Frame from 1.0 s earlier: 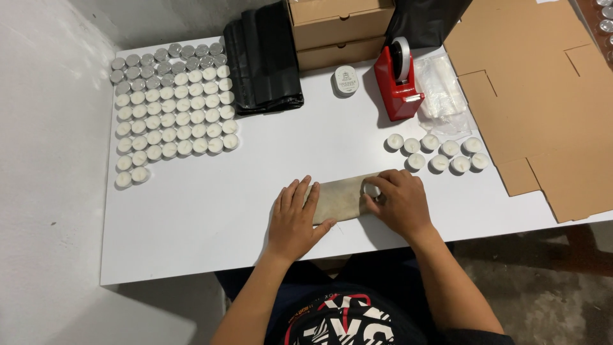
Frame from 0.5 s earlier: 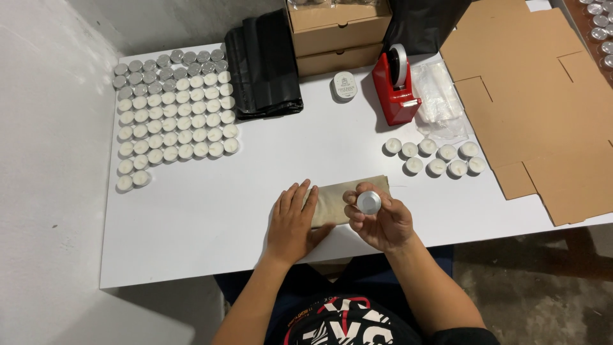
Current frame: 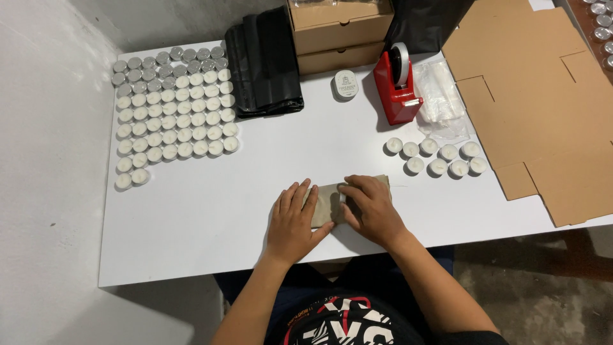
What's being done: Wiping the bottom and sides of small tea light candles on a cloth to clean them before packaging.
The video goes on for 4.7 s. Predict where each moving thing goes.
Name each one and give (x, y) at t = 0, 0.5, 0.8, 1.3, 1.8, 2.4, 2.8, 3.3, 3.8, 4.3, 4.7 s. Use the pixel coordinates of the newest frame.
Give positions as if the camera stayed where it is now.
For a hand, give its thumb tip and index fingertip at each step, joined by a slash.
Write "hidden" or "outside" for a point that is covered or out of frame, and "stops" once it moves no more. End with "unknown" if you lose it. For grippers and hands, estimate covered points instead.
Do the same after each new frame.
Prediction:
white tea light candle: (342, 197) (342, 205) (345, 196) (349, 188) (345, 194) (345, 192) (343, 206) (343, 205) (344, 199) (386, 171) (397, 166)
right hand: (342, 203)/(342, 189) (337, 212)/(340, 198) (346, 196)/(340, 187) (349, 196)/(342, 180) (343, 201)/(342, 184) (345, 198)/(343, 179) (338, 213)/(340, 198) (339, 214)/(343, 199) (343, 208)/(340, 192) (392, 175)/(386, 158) (394, 170)/(398, 163)

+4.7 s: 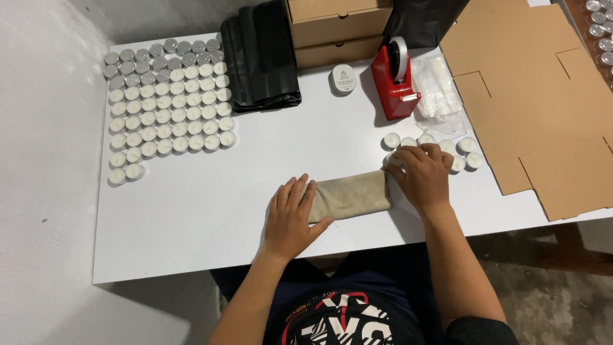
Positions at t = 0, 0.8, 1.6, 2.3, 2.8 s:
white tea light candle: (134, 172) (134, 172) (221, 184) (327, 195) (336, 193)
left hand: (333, 219)/(312, 183) (198, 172)/(183, 158) (230, 188)/(224, 178) (326, 215)/(315, 181) (330, 216)/(315, 177)
right hand: (391, 165)/(395, 157) (343, 203)/(347, 190) (344, 201)/(346, 188) (325, 203)/(327, 184) (333, 200)/(333, 184)

